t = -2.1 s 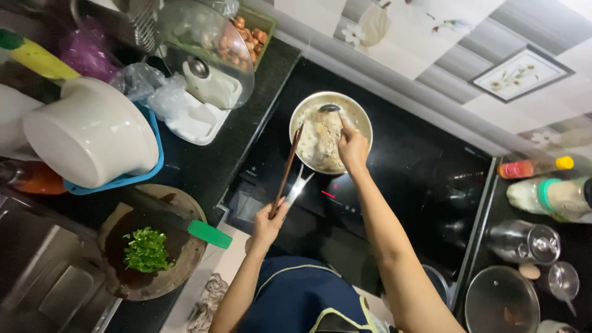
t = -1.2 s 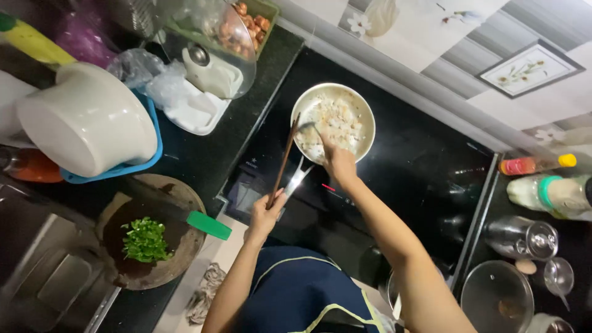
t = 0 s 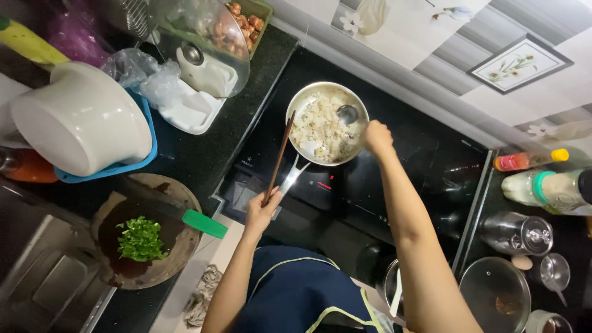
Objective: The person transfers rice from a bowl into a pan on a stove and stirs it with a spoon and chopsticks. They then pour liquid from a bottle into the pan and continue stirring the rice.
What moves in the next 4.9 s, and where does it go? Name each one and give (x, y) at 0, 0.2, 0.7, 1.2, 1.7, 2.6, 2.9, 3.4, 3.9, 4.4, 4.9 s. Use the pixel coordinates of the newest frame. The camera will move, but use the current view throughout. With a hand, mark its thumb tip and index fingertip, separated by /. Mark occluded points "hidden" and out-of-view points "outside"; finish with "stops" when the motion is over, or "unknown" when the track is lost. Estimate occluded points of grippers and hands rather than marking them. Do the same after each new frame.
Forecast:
metal spoon: (357, 120) (352, 116) (323, 115) (315, 127) (314, 124) (329, 145) (340, 142) (346, 141) (352, 137) (350, 130) (350, 123)
right hand: (360, 132)/(364, 129) (361, 128)/(365, 124) (334, 127)/(335, 123) (328, 134)/(327, 132) (327, 133)/(328, 132) (344, 155)/(343, 152) (350, 153)/(349, 153) (361, 151)/(361, 152) (360, 148)/(362, 145) (361, 138)/(360, 135) (358, 131)/(359, 126)

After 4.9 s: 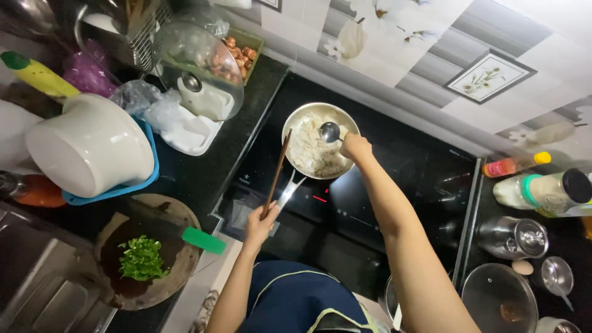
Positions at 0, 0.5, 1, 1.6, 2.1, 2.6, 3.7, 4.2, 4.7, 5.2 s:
metal spoon: (339, 138) (332, 131) (349, 139) (351, 137) (342, 132) (341, 127) (314, 116) (347, 102) (349, 108) (350, 113)
pair of brown wooden chopsticks: (277, 173) (275, 173) (275, 174) (272, 173) (274, 172) (272, 174) (271, 174) (260, 146) (295, 137) (271, 155)
steel frying pan: (320, 140) (318, 138) (319, 140) (317, 139) (318, 139) (316, 140) (318, 138) (314, 113) (342, 130) (323, 122)
left hand: (277, 208)/(278, 205) (275, 206)/(275, 202) (276, 206)/(275, 202) (273, 206)/(273, 201) (274, 206)/(274, 201) (271, 206)/(271, 202) (272, 204)/(271, 200) (260, 169)/(263, 170) (264, 127)/(267, 132) (273, 182)/(273, 189)
right hand: (346, 145)/(348, 140) (345, 134)/(345, 133) (358, 157)/(358, 142) (363, 145)/(363, 144) (351, 143)/(351, 141) (352, 140)/(350, 133) (329, 134)/(319, 117) (356, 115)/(353, 96) (360, 146)/(359, 135) (358, 128)/(356, 114)

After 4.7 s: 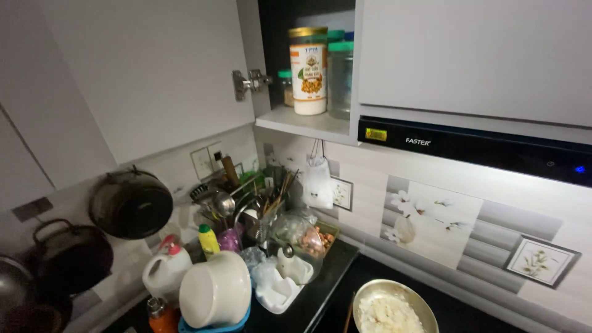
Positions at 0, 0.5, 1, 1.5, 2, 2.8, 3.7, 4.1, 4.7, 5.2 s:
metal spoon: (399, 293) (401, 298) (379, 322) (367, 332) (359, 306) outside (380, 296) (409, 328) (394, 321) (383, 317)
pair of brown wooden chopsticks: (349, 316) outside outside outside outside outside outside outside outside outside
steel frying pan: (394, 313) (375, 305) (374, 314) stops
left hand: (320, 304)/(322, 310) outside outside outside outside outside outside outside outside outside
right hand: outside/(415, 323) (413, 316)/(408, 301) outside/(388, 325) outside outside/(370, 313) outside (394, 315)/(386, 295) outside outside/(404, 326) outside/(393, 318)

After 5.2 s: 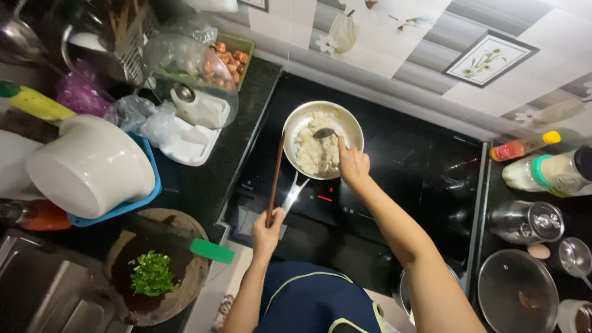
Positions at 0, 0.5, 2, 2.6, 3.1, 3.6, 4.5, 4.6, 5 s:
metal spoon: (333, 134) (347, 154) (343, 158) (344, 156) (357, 127) (337, 153) (336, 152) (343, 149) (330, 125)
right hand: (346, 154)/(343, 134) (359, 178)/(355, 156) (354, 183)/(351, 158) (358, 173)/(349, 155) (365, 150)/(367, 132) (355, 177)/(346, 155) (353, 173)/(343, 151) (360, 178)/(352, 153) (341, 148)/(337, 128)

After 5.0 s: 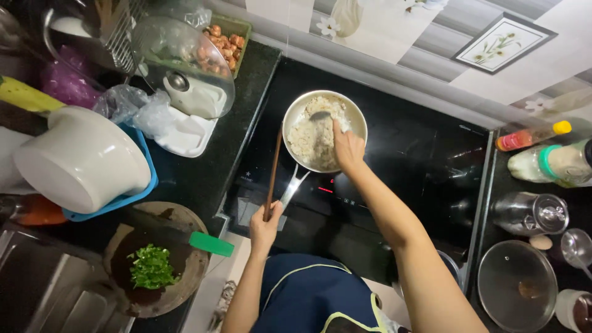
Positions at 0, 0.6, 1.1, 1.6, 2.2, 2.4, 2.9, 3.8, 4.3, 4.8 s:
metal spoon: (329, 117) (338, 128) (325, 164) (331, 174) (331, 174) (331, 167) (329, 162) (336, 128) (329, 149) (328, 126)
right hand: (341, 140)/(336, 120) (350, 158)/(346, 136) (336, 195)/(337, 178) (321, 228)/(326, 199) (327, 221)/(327, 204) (335, 194)/(347, 180) (327, 184)/(335, 166) (345, 139)/(344, 135) (342, 181)/(339, 154) (338, 152)/(337, 130)

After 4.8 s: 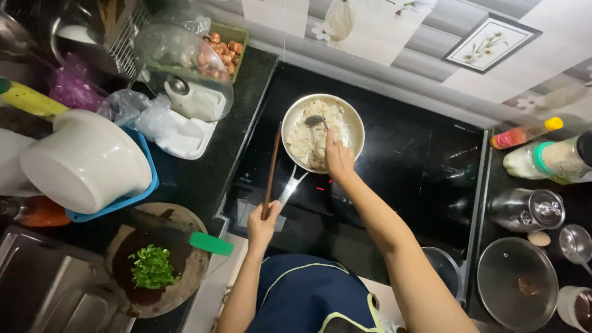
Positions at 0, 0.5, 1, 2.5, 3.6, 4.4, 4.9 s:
metal spoon: (323, 123) (328, 136) (325, 149) (343, 118) (333, 113) (318, 128) (318, 141)
right hand: (333, 148)/(331, 127) (343, 160)/(337, 140) (341, 170)/(337, 153) (347, 142)/(349, 132) (338, 142)/(342, 120) (332, 150)/(326, 131) (344, 165)/(332, 144)

